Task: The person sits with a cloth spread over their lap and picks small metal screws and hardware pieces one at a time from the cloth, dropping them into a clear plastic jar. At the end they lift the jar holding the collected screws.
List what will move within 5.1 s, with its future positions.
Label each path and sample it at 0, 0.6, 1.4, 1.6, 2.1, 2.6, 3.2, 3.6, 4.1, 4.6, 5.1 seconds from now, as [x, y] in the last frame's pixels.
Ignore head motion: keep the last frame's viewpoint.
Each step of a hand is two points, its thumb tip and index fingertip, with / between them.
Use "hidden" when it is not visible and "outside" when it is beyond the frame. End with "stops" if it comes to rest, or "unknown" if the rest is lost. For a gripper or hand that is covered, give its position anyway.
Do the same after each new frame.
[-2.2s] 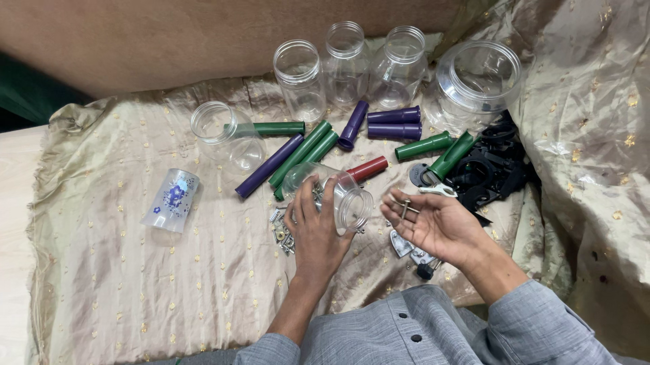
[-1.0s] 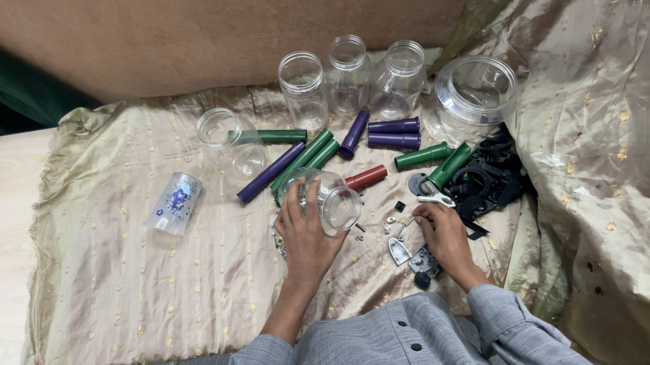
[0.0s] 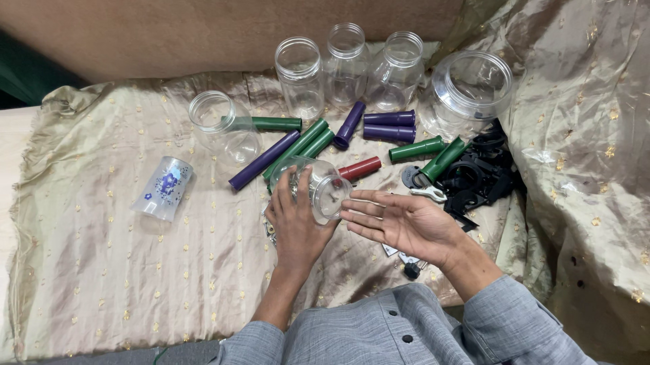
grey crescent-shaped piece: hidden hidden [391, 212] [378, 208] stops
black bolt-shaped part: hidden hidden [434, 260] [434, 260] [434, 260] [434, 260] [434, 260] [434, 260] [434, 260] [444, 251] [393, 223]
pair of long metal bolts: hidden hidden hidden hidden hidden [436, 225] [406, 203] hidden hidden hidden hidden
right hand: [382, 193]/[352, 196] [417, 216]/[414, 211] [434, 195]/[424, 185] [434, 215]/[431, 207] [425, 222]/[424, 214] [442, 227]/[439, 218] [423, 186]/[389, 189] [389, 172]/[349, 195] [435, 245]/[439, 229] [443, 260]/[444, 248] [431, 235]/[429, 221]

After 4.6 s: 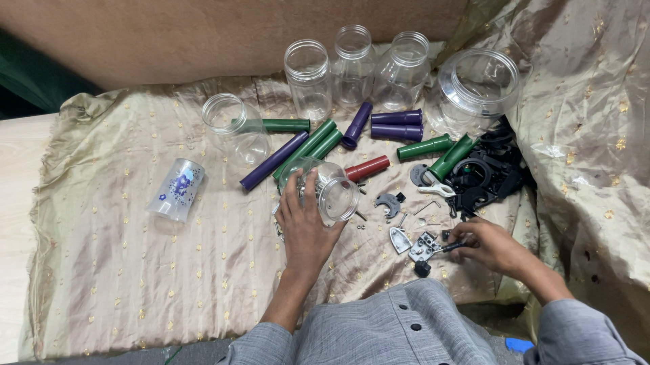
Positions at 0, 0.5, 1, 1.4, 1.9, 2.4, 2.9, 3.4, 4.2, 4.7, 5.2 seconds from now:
black bolt-shaped part: [451, 246] [399, 219] [399, 219] [399, 219] [399, 219] [399, 219] [399, 219] [398, 217] [397, 216] [430, 209] hidden
thin silver screw: hidden [444, 223] [429, 230] [431, 201] [330, 195] hidden hidden hidden hidden hidden hidden
small dark screw: hidden hidden hidden hidden hidden hidden [415, 238] [352, 203] hidden hidden hidden
left hand: [349, 219]/[313, 171] [349, 220]/[311, 171] [348, 219]/[311, 172] [348, 216]/[314, 166] [346, 217]/[313, 168] [341, 213]/[297, 170] [343, 218]/[303, 173] [344, 217]/[304, 173] [342, 218]/[299, 174] stops
right hand: [450, 255]/[451, 243] [438, 230]/[436, 216] [430, 238]/[437, 229] [455, 202]/[427, 190] [399, 172]/[358, 185] [423, 255]/[419, 240] [411, 235]/[411, 233] [388, 167]/[347, 190] [389, 223]/[392, 212] [433, 198]/[431, 191] [401, 235]/[391, 218]

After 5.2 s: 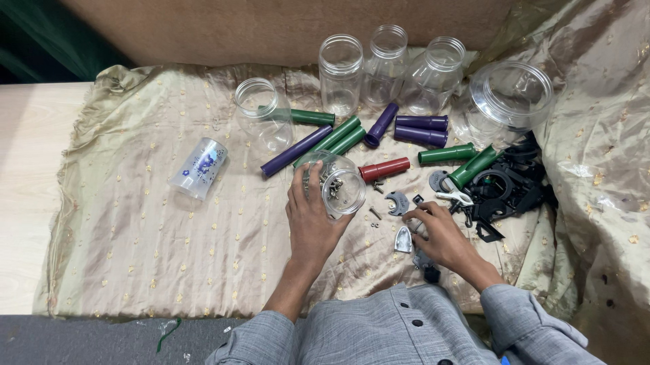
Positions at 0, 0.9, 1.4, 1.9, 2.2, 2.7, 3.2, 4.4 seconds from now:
silver shield-shaped metal piece: [403, 239] [403, 239] [403, 239] [403, 235] [402, 234] [450, 223] [455, 224] [455, 224]
pair of silver screws: [412, 225] [418, 207] hidden hidden hidden hidden hidden hidden
left hand: [359, 209]/[318, 162] [359, 216]/[323, 164] [359, 215]/[327, 166] [362, 217]/[332, 165] [361, 216]/[330, 164] stops
right hand: [414, 237]/[406, 218] [421, 197]/[403, 193] [398, 178]/[362, 189] [394, 244]/[401, 225] [394, 246]/[397, 225] [445, 220]/[443, 205] [407, 233]/[404, 225] [388, 218]/[389, 198]

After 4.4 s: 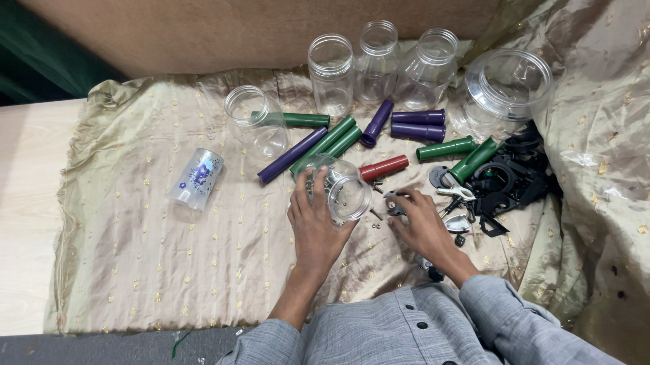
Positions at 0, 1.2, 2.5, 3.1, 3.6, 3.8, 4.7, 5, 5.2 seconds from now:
grey crescent-shaped piece: [396, 204] [420, 208] stops
small silver screw: hidden hidden hidden [400, 238] [411, 227] [384, 220] hidden hidden hidden
right hand: [390, 220]/[389, 200] [407, 237]/[397, 223] [399, 196]/[369, 205] [410, 244]/[400, 236] [421, 205]/[392, 204] [407, 186]/[366, 205] [400, 253]/[399, 235] [403, 246]/[402, 240] [417, 229]/[415, 221]

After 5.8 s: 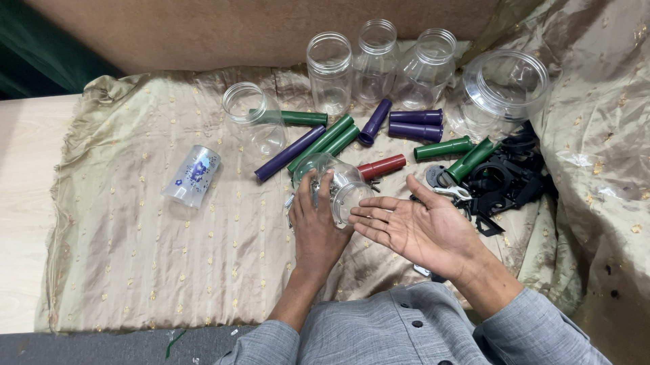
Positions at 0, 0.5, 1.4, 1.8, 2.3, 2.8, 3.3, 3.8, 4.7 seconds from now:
clear plastic jar with screws: [334, 189] [331, 187] [325, 189] [327, 188] [326, 188] [328, 187] [325, 189] [326, 189] [320, 189]
dark metal bolt: [375, 214] [375, 214] [419, 223] [371, 216] hidden hidden hidden hidden hidden
small metal nuts: [378, 225] [378, 225] [378, 225] [378, 225] [378, 225] [378, 225] [381, 236] [374, 232] [353, 223]
left hand: [355, 222]/[328, 172] [357, 217]/[317, 169] [355, 210]/[305, 171] [354, 212]/[308, 170] [353, 213]/[308, 171] [356, 211]/[310, 170] [351, 216]/[308, 171] [352, 218]/[310, 172] [347, 213]/[303, 171]
right hand: [410, 175]/[356, 204] [403, 197]/[395, 198] [420, 205]/[404, 204] [414, 193]/[368, 209] [407, 212]/[380, 216] [390, 227]/[392, 211] [387, 238]/[386, 232] [391, 244]/[388, 237] [377, 202]/[349, 209]

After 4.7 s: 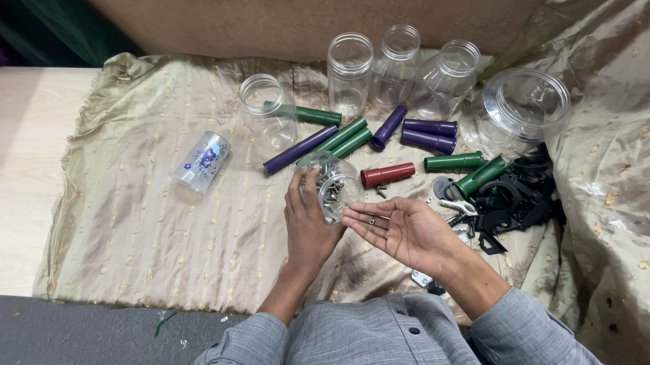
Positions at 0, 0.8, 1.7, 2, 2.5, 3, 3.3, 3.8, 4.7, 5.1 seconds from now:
red plastic tube: [388, 174] [388, 174] [388, 174] [388, 174] [388, 174] [388, 174] [391, 172] [394, 157] [387, 157] [387, 157]
few short screws: [381, 191] [381, 191] [381, 191] [381, 191] [381, 191] [381, 191] [381, 191] [381, 191] [396, 200] [387, 224]
right hand: [386, 205]/[355, 209] [387, 247]/[387, 234] [398, 210]/[359, 216] [411, 184]/[358, 209] [411, 193]/[369, 212] [437, 190]/[433, 192] [407, 181]/[420, 167] [408, 173]/[419, 152] [410, 185]/[397, 181] [411, 198]/[365, 207]

